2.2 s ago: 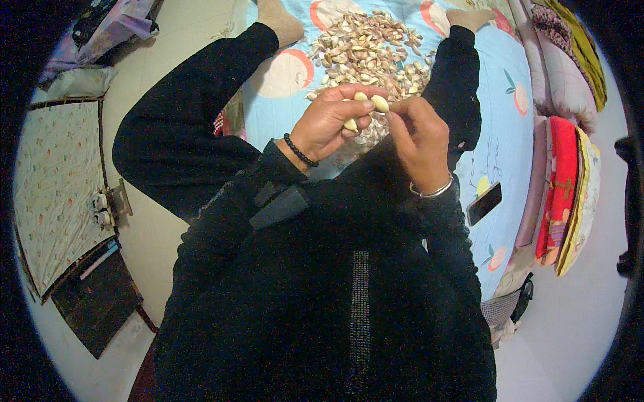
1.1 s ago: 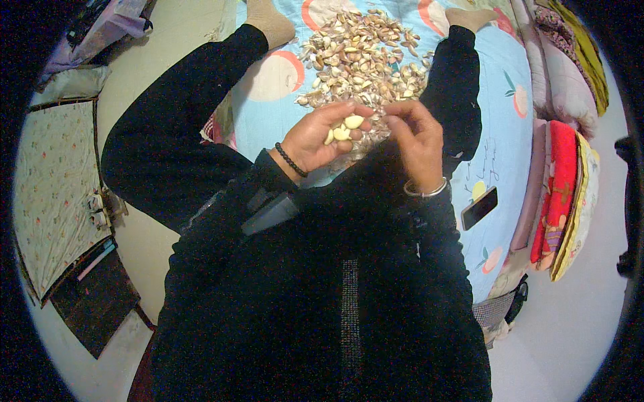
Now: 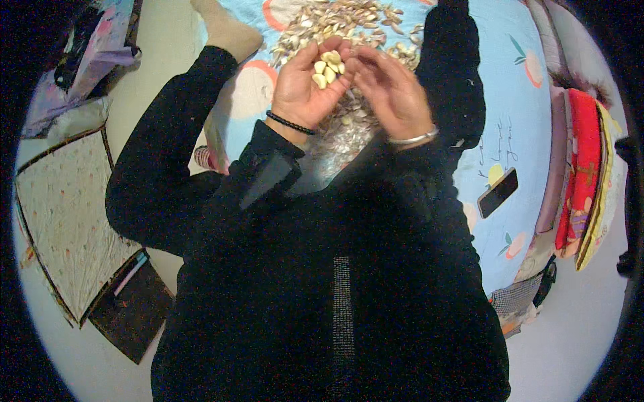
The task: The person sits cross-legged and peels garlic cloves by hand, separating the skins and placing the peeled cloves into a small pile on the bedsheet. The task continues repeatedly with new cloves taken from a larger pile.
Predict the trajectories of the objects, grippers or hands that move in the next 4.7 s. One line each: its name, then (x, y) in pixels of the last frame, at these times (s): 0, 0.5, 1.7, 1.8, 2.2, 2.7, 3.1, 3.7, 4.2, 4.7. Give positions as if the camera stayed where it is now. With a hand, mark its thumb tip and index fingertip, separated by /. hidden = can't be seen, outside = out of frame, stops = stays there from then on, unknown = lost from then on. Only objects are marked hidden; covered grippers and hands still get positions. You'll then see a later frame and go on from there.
handful of peeled garlic cloves: (328, 68) (269, 97) (306, 120) (311, 124) (330, 126) (326, 129) (325, 123) (324, 121) (303, 76) outside
small garlic clove: hidden hidden hidden (351, 108) (347, 109) (342, 111) (339, 111) (338, 106) hidden hidden
left hand: (311, 45)/(335, 42) (253, 68)/(272, 74) (309, 96)/(320, 101) (317, 100)/(328, 106) (336, 103)/(348, 104) (334, 105)/(343, 104) (330, 101)/(342, 100) (323, 101)/(343, 99) (299, 50)/(310, 55) outside
right hand: (381, 56)/(366, 52) (349, 118)/(356, 112) (352, 118)/(358, 112) (354, 112)/(357, 111) (352, 107)/(348, 102) (357, 102)/(351, 97) (346, 111)/(347, 107) (354, 103)/(347, 101) (371, 77)/(368, 73) (375, 80)/(369, 77)

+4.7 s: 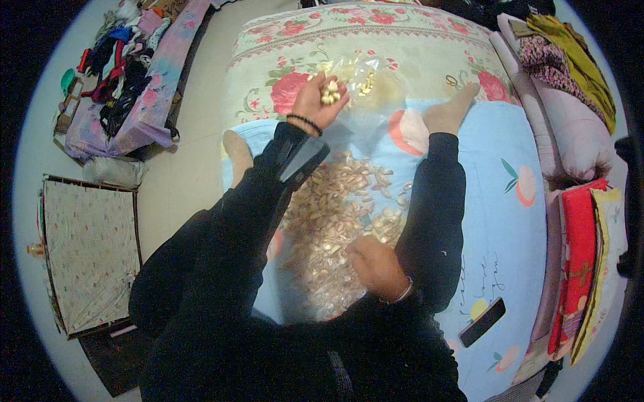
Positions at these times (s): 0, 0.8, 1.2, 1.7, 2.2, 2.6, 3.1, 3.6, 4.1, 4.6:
pile of garlic cloves and skins: (337, 219) (337, 223) (336, 222) (337, 226) (340, 223) (337, 228) (326, 239) (300, 255) stops
slender curved garlic clove: hidden hidden hidden hidden hidden hidden hidden hidden (352, 251) (326, 266)
left hand: (320, 73)/(337, 77) (299, 191)/(289, 170) (312, 223)/(306, 195) (318, 229)/(309, 205) (325, 232)/(327, 229) (296, 246)/(294, 237) (335, 254)/(340, 251) (317, 293)/(322, 269) (318, 266)/(320, 249) (323, 271)/(323, 255)
right hand: (355, 255)/(352, 250) (387, 211)/(395, 196) (372, 214)/(374, 197) (370, 231)/(372, 214) (357, 247)/(373, 235) (384, 277)/(397, 273) (340, 271)/(346, 256) (355, 287)/(356, 269) (359, 249)/(354, 247) (328, 270)/(329, 263)

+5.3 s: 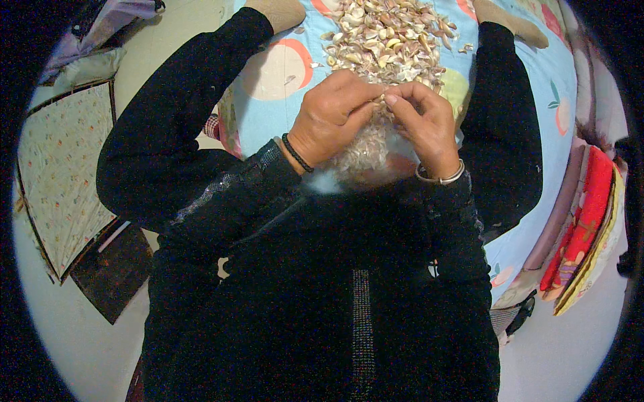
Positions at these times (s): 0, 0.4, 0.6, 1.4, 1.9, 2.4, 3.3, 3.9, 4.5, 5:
slender curved garlic clove: (382, 95) (382, 103) (382, 105) (383, 101) (390, 101) (391, 96) (385, 100) (387, 102) (391, 104) (392, 121)
left hand: (374, 108)/(382, 91) (366, 113)/(378, 100) (366, 118)/(372, 109) (372, 107)/(382, 95) (377, 109)/(385, 96) (379, 103)/(387, 90) (375, 92)/(383, 83) (380, 91)/(385, 93) (386, 94)/(384, 104) (384, 124)/(390, 117)
right hand: (389, 99)/(388, 101) (383, 102)/(385, 110) (382, 105)/(385, 113) (390, 102)/(390, 106) (393, 100)/(394, 106) (401, 94)/(396, 100) (396, 105)/(391, 98) (397, 103)/(393, 100) (397, 106)/(400, 109) (424, 95)/(420, 100)

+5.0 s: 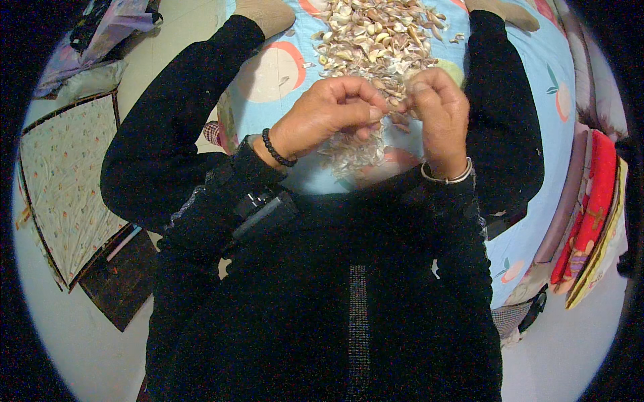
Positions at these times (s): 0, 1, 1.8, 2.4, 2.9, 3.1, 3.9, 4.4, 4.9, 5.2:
slender curved garlic clove: (383, 113) (371, 117) (331, 130) (339, 132) (341, 124) (336, 126) (347, 145) (350, 143) (357, 148) (360, 150)
left hand: (375, 116)/(382, 109) (368, 124)/(370, 114) (327, 142)/(329, 121) (337, 140)/(341, 124) (325, 129)/(340, 110) (321, 120)/(340, 111) (345, 150)/(361, 135) (347, 151)/(351, 128) (351, 147)/(354, 134) (356, 150)/(358, 136)
right hand: (413, 84)/(410, 90) (400, 128)/(403, 125) (341, 150)/(349, 149) (348, 139)/(350, 130) (354, 129)/(359, 125) (358, 136)/(357, 127) (371, 134)/(376, 132) (389, 148)/(393, 140) (372, 163)/(381, 161) (379, 156)/(386, 157)

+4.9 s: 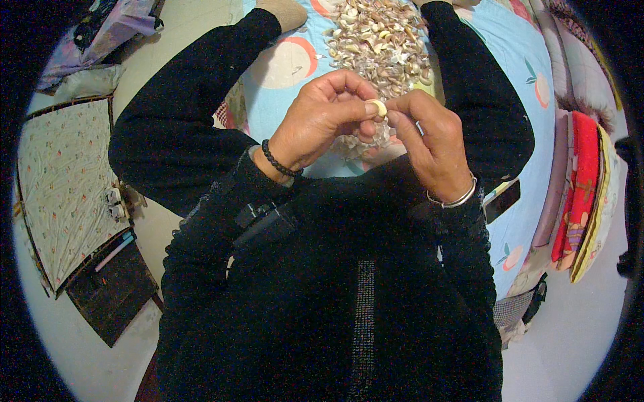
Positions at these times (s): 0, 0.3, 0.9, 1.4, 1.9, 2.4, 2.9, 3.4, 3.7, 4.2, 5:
slender curved garlic clove: (378, 107) (381, 109) (384, 117) (391, 100) (384, 101) (386, 101) (402, 113) (391, 101) (387, 101) (390, 113) (384, 107)
left hand: (374, 105)/(374, 96) (378, 107)/(378, 99) (383, 122)/(382, 98) (388, 107)/(387, 95) (383, 104)/(379, 96) (377, 93)/(380, 90) (386, 115)/(392, 103) (393, 110)/(395, 94) (390, 112)/(388, 94) (392, 123)/(385, 108) (379, 115)/(380, 103)
right hand: (393, 117)/(399, 117) (398, 112)/(404, 113) (403, 108)/(408, 110) (400, 102)/(399, 99) (400, 96)/(402, 100) (405, 104)/(407, 101) (420, 101)/(420, 104) (408, 106)/(402, 104) (401, 109)/(400, 105) (402, 111)/(405, 112) (397, 107)/(400, 113)

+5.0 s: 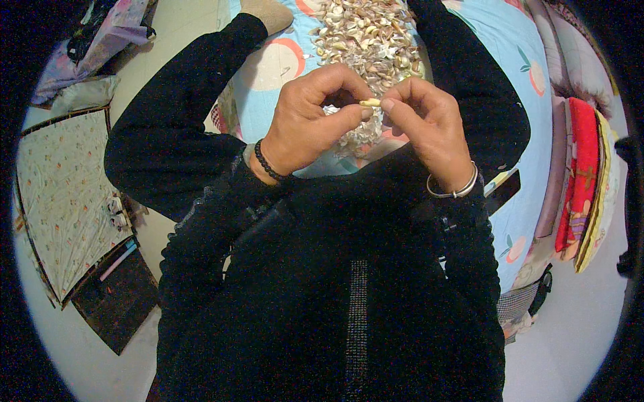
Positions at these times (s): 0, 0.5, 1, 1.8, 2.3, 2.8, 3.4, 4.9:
left hand: (365, 111)/(366, 98) (368, 118)/(368, 97) (367, 114)/(371, 98) (366, 105)/(373, 95) (365, 103)/(371, 94) (364, 101)/(372, 89) (360, 93)/(376, 79) (345, 101)/(359, 84)
right hand: (383, 101)/(388, 107) (386, 103)/(391, 102) (405, 92)/(413, 95) (385, 100)/(387, 99) (380, 97)/(383, 101) (380, 101)/(385, 103) (385, 96)/(388, 96) (392, 86)/(396, 85)

